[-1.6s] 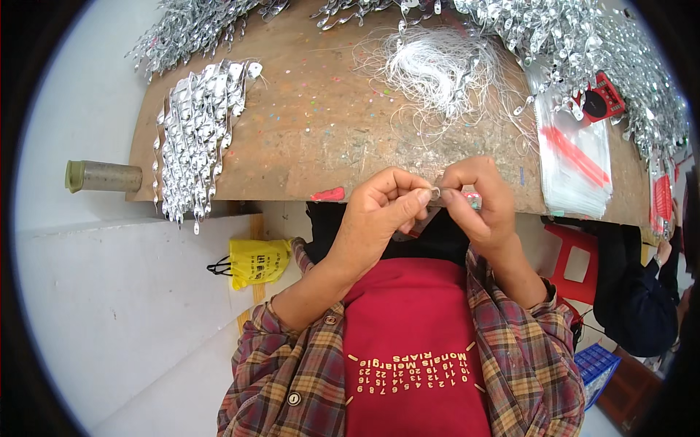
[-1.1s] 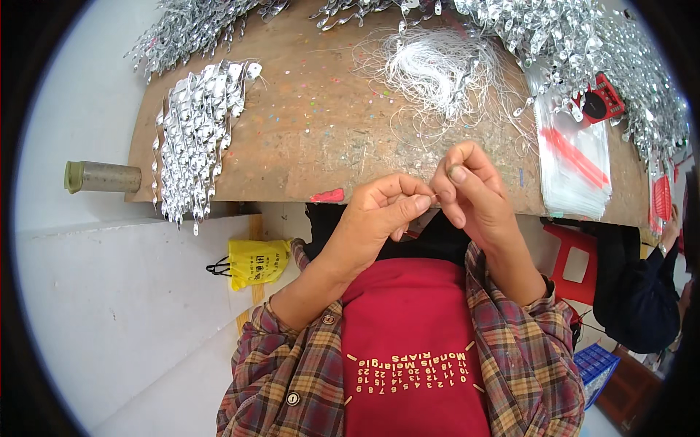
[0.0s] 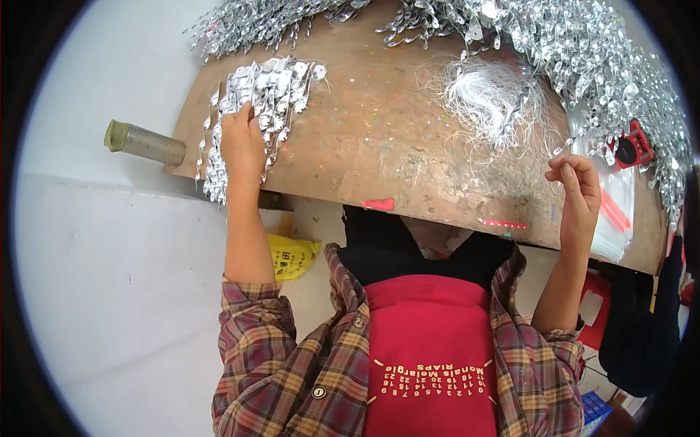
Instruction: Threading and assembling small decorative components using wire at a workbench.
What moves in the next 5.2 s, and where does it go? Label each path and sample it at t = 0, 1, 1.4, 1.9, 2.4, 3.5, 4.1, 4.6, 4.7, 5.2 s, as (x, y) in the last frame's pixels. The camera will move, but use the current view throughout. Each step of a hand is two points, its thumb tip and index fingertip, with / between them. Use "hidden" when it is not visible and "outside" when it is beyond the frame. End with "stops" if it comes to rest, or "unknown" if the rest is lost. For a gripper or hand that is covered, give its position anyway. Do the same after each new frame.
silver twisted metal strip: hidden hidden (529, 106) (574, 136) (576, 133) (460, 112) (412, 161) (438, 170) (440, 174) (456, 181)
left hand: (253, 119)/(251, 104) (402, 173)/(416, 151) (494, 200)/(507, 177) (485, 183)/(496, 154) (487, 186)/(496, 171) (373, 80)/(400, 69) (404, 173)/(418, 177) (435, 188)/(443, 192) (444, 193)/(450, 191) (463, 205)/(461, 204)
right hand: (569, 169)/(565, 161) (520, 130)/(513, 126) (526, 131)/(519, 124) (585, 161)/(590, 147) (627, 177)/(623, 160) (555, 181)/(547, 169) (503, 166)/(505, 164) (501, 164)/(503, 165) (504, 176)/(504, 175) (485, 206)/(484, 197)

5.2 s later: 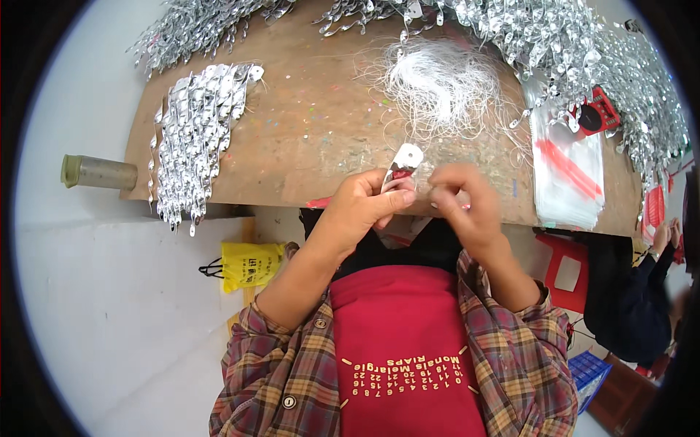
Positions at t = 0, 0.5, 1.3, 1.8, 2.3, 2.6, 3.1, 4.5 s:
silver twisted metal strip: (401, 169) (414, 176) (417, 176) (417, 175) (424, 188) (427, 196) (426, 202) (390, 246)
thin white string: (429, 188) (437, 190) (440, 170) (441, 170) (440, 173) (435, 185) (432, 185) (431, 207)
left hand: (412, 194)/(410, 193) (412, 196)/(418, 181) (404, 193)/(421, 179) (406, 196)/(419, 177) (421, 212)/(428, 186) (417, 200)/(427, 179) (421, 189)/(422, 181) (386, 259)/(401, 239)
right hand: (437, 192)/(435, 182) (447, 197)/(448, 190) (457, 182)/(462, 177) (458, 183)/(463, 179) (448, 183)/(450, 176) (448, 187)/(446, 181) (447, 189)/(439, 182) (457, 173)/(452, 174)

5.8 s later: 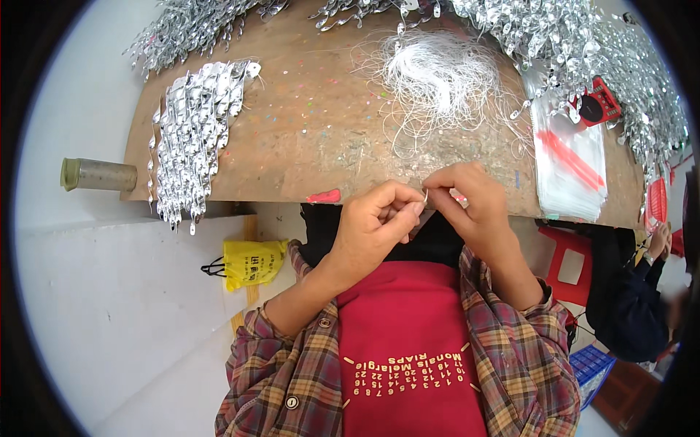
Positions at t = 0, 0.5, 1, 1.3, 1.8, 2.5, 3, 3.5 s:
silver twisted metal strip: (418, 223) (412, 226) (415, 225) (414, 223) (409, 229) stops
thin white string: (425, 197) (425, 190) (417, 191) (420, 192) (423, 197) (427, 198) (432, 190) (441, 185)
left hand: (415, 208)/(418, 204) (410, 195)/(417, 186) (411, 196)/(414, 193) (411, 195)/(410, 193) (409, 194)/(411, 194) (416, 199)/(417, 198) (413, 200)/(418, 194) (425, 212)/(434, 200)
right hand: (434, 191)/(433, 185) (435, 191)/(434, 187) (433, 193)/(432, 180) (433, 193)/(433, 185) (439, 193)/(439, 185) (439, 194)/(441, 193) (446, 190)/(441, 178) (450, 177)/(450, 171)

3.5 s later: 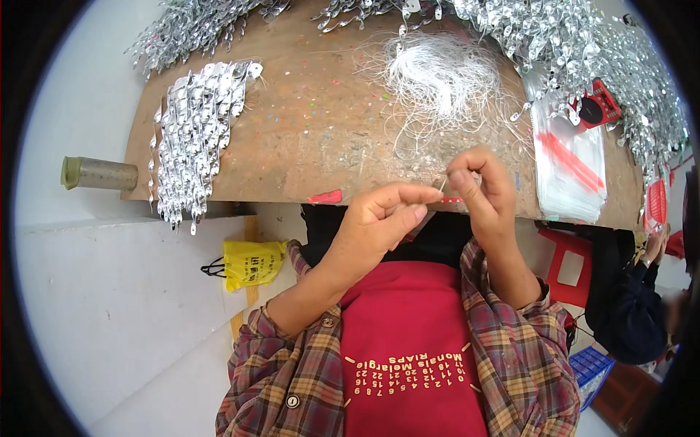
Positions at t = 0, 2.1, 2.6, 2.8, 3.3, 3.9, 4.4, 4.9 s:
silver twisted metal strip: hidden (401, 149) (352, 113) (362, 134) (371, 155) (385, 165) (383, 170) (401, 186)
thin white string: hidden hidden hidden hidden (408, 165) (428, 170) (425, 170) (413, 189)
left hand: (426, 212)/(436, 201) (367, 113)/(376, 104) (361, 137)/(365, 126) (372, 159)/(371, 137) (391, 176)/(391, 164) (406, 183)/(402, 187) (404, 185)/(406, 188) (409, 196)/(412, 192)
right hand: (452, 178)/(451, 172) (398, 229)/(393, 221) (427, 165)/(428, 160) (423, 159)/(421, 156) (421, 169)/(423, 166) (451, 154)/(444, 149) (452, 156)/(445, 151) (423, 194)/(421, 177)

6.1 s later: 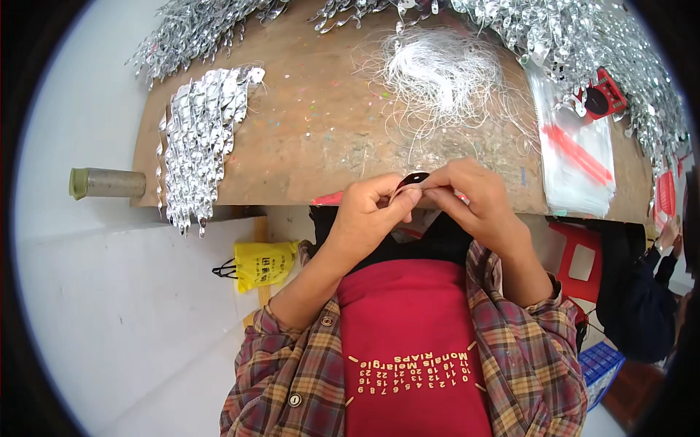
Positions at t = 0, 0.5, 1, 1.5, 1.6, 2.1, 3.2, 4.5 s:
silver twisted metal strip: (409, 184) (418, 175) (416, 189) (426, 214) (422, 214) (424, 210) (405, 190) (399, 237)
thin white string: (422, 188) (437, 173) (440, 175) (439, 199) (438, 193) (444, 192) (445, 171) (434, 199)
left hand: (414, 193)/(415, 196) (423, 197)/(433, 168) (426, 210)/(431, 172) (422, 215)/(430, 184) (416, 207)/(425, 184) (420, 193)/(423, 189) (391, 191)/(417, 168) (416, 216)/(428, 205)
right hand: (434, 191)/(429, 184) (456, 183)/(457, 179) (455, 183)/(455, 179) (454, 191)/(448, 190) (454, 192)/(447, 191) (455, 184)/(440, 177) (474, 155)/(467, 158) (453, 179)/(450, 180)

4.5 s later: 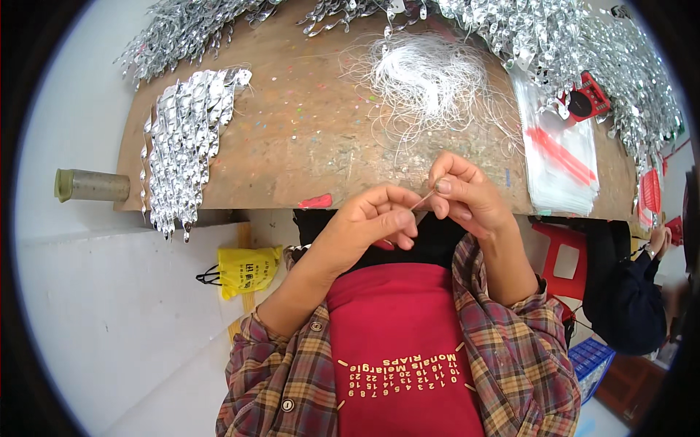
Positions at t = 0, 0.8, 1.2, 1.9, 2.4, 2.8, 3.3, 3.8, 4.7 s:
silver twisted metal strip: (388, 238) (402, 231) (392, 230) (402, 229) (388, 238) (393, 235) stops
thin white string: (423, 200) (420, 194) (413, 190) (407, 190) (413, 199) (416, 201) (420, 198) (418, 195) (405, 190)
left hand: (405, 216)/(416, 206) (407, 205)/(408, 200) (396, 194)/(404, 187) (396, 193)/(398, 190) (400, 197)/(406, 197) (402, 198)/(404, 196) (404, 196)/(409, 195) (401, 193)/(407, 192) (392, 196)/(392, 195)
right hand: (442, 180)/(439, 182) (428, 191)/(428, 185) (422, 194)/(421, 190) (420, 190)/(422, 182) (425, 198)/(425, 191) (424, 197)/(424, 191) (427, 194)/(427, 192) (426, 196)/(421, 183) (445, 186)/(438, 169)

